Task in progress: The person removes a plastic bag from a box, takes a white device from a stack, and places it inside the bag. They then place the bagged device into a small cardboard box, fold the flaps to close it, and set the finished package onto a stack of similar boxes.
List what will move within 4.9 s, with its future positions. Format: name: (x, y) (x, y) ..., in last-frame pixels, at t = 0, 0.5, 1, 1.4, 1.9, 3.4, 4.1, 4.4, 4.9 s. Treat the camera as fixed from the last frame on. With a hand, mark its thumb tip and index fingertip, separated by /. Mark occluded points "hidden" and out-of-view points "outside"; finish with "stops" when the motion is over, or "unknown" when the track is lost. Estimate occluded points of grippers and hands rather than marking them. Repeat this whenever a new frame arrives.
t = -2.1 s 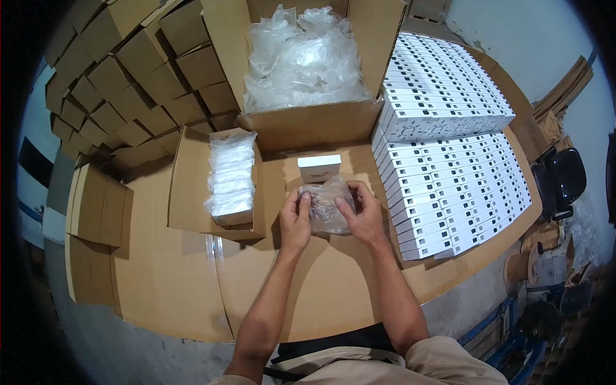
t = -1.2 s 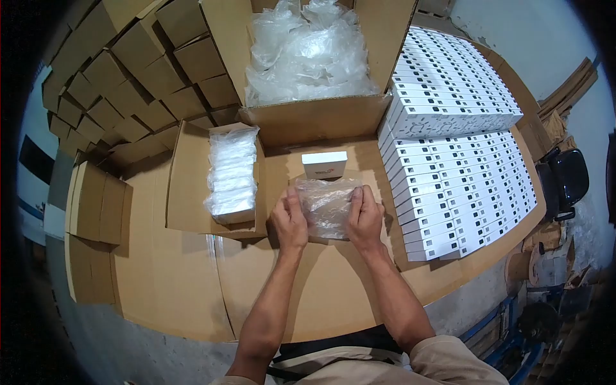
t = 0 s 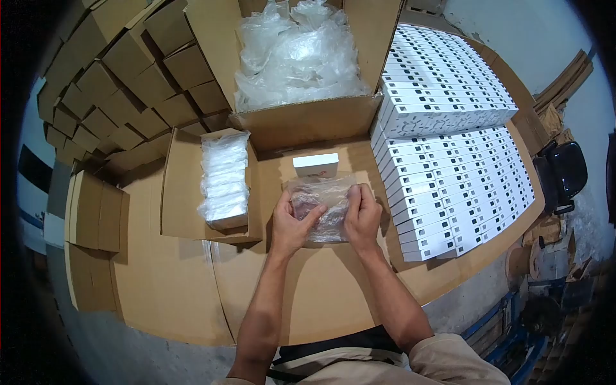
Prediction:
white square device with logo: (316, 167) (316, 167) (316, 167) (316, 167) (316, 167) (327, 147) (327, 167) (323, 172) (318, 182)
left hand: (325, 207)/(311, 188) (323, 213)/(312, 196) (317, 210)/(307, 197) (319, 218)/(314, 198) (325, 223)/(316, 211) (318, 215)/(310, 203) (319, 216)/(313, 204) (318, 216)/(309, 200) (308, 196)/(306, 190)
right hand: (356, 186)/(353, 195) (332, 199)/(336, 189) (331, 209)/(331, 202) (320, 216)/(321, 204) (312, 202)/(311, 197) (350, 161)/(359, 153) (351, 167)/(359, 155) (346, 168)/(352, 156) (336, 174)/(340, 162)

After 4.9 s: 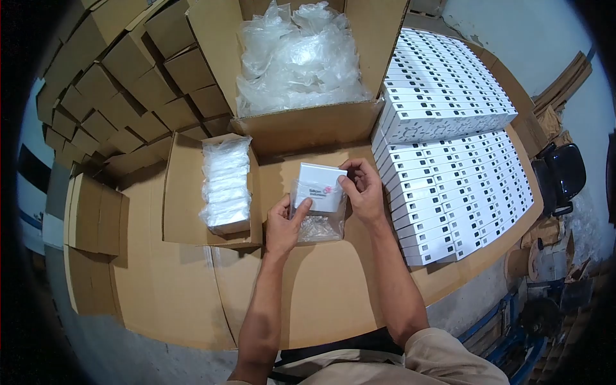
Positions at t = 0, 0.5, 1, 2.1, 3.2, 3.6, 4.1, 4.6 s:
clear plastic bag: (319, 211) (314, 208) stops
white square device with logo: (320, 188) (310, 184) (313, 198) (312, 203) stops
left hand: (309, 201)/(308, 196) (295, 194)/(301, 190) (282, 191)/(299, 191) (280, 191)/(297, 180) (299, 196)/(299, 190) (299, 194)/(293, 194) (298, 192)/(287, 187) (299, 197)/(280, 187)
right hand: (338, 180)/(342, 167) (327, 199)/(331, 162) (328, 195)/(330, 175) (330, 193)/(332, 183) (329, 191)/(335, 195) (330, 190)/(337, 191) (329, 208)/(323, 191) (328, 207)/(327, 191)

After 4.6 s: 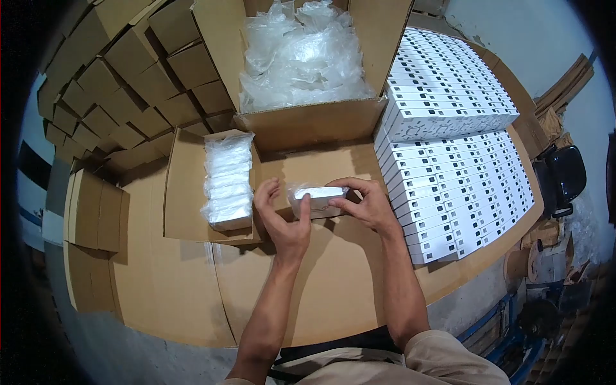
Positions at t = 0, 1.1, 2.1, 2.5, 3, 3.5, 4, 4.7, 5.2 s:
clear plastic bag: (316, 200) (319, 197) (220, 234) (216, 233) (224, 232) (228, 233) stops
white square device with logo: (319, 201) (321, 197) (225, 234) (220, 233) (228, 233) stops
white square device with logo: (449, 258) (449, 258) (449, 258) (449, 258) (449, 258) (449, 258) (449, 258) (462, 254) (471, 252)
left hand: (302, 193)/(283, 184) (313, 217)/(283, 188) (315, 291)/(295, 268) (316, 291)/(296, 266) (313, 288)/(293, 268) (315, 290)/(294, 268) (320, 283)/(300, 253) (321, 208)/(310, 183) (323, 208)/(312, 184)
right hand: (331, 204)/(330, 188) (336, 198)/(335, 182) (256, 247)/(234, 233) (251, 246)/(226, 234) (245, 248)/(234, 237) (248, 248)/(238, 236) (262, 238)/(254, 219) (451, 253)/(471, 221) (452, 277)/(469, 254)

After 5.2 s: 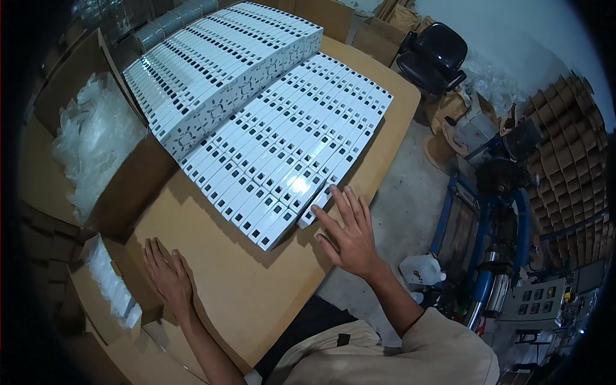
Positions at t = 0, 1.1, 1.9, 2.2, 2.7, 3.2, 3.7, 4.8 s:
white square device with logo: (317, 205) (268, 270) (145, 246) (139, 229) (150, 226) (152, 229) stops
left hand: (171, 253)/(153, 240) (172, 256)/(155, 243) (131, 254)/(136, 245) (132, 244)/(132, 237) (148, 246)/(140, 237) (150, 248)/(141, 239) (130, 249)/(121, 244) (49, 157)/(49, 159)
right hand: (320, 238)/(313, 210) (285, 278)/(268, 263) (155, 250)/(140, 238) (152, 233)/(144, 226) (166, 224)/(159, 205) (169, 225)/(159, 206) (177, 220)/(164, 195) (178, 222)/(167, 198)

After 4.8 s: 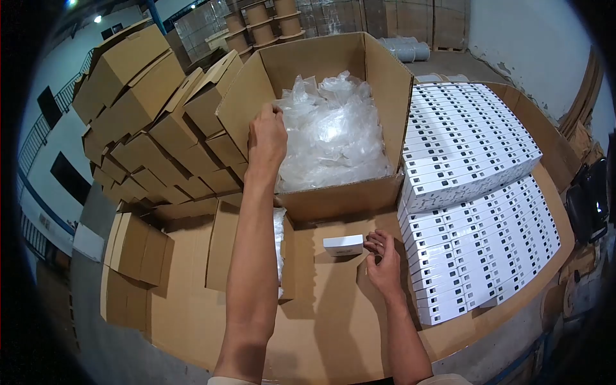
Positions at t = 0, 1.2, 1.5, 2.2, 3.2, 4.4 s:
clear plastic bag: (285, 108) (340, 281) (340, 283) (343, 290) (347, 290) (354, 272)
left hand: (279, 113)/(276, 114) (325, 269)/(318, 258) (336, 276)/(328, 267) (322, 267)/(317, 271) (334, 272)/(323, 265) (350, 283)/(344, 267)
right hand: (372, 256)/(376, 232) (350, 282)/(352, 277) (352, 281)/(351, 277) (349, 286)/(353, 282) (364, 272)/(370, 270) (378, 267)/(379, 263)

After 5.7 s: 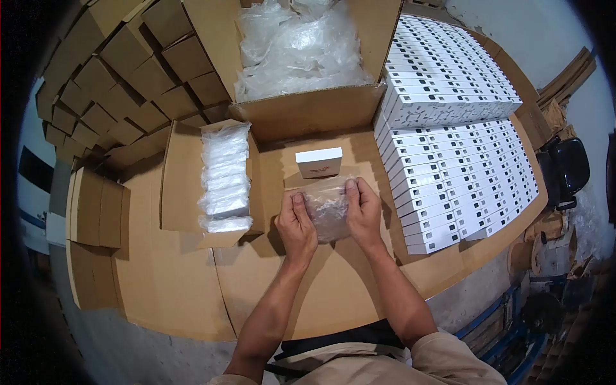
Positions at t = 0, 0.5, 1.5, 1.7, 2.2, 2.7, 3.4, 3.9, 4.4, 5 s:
white square device with logo: (319, 163) (319, 163) (319, 163) (319, 163) (319, 163) (319, 163) (326, 152) (331, 141) (326, 161) (328, 174)
clear plastic bag: (324, 207) (328, 204) (319, 206) (322, 210) (312, 209) (324, 204) (320, 205) stops
left hand: (295, 194)/(303, 200) (312, 190)/(311, 190) (317, 200)/(309, 192) (322, 206)/(317, 194) (325, 220)/(319, 205) (327, 214)/(317, 202) stops
right hand: (349, 183)/(346, 190) (359, 182)/(355, 190) (337, 200)/(336, 194) (336, 205)/(336, 192) (318, 214)/(326, 205) (358, 158)/(358, 142) (342, 161)/(349, 140) (351, 155)/(362, 145) (350, 161)/(357, 152) (349, 166)/(354, 153)

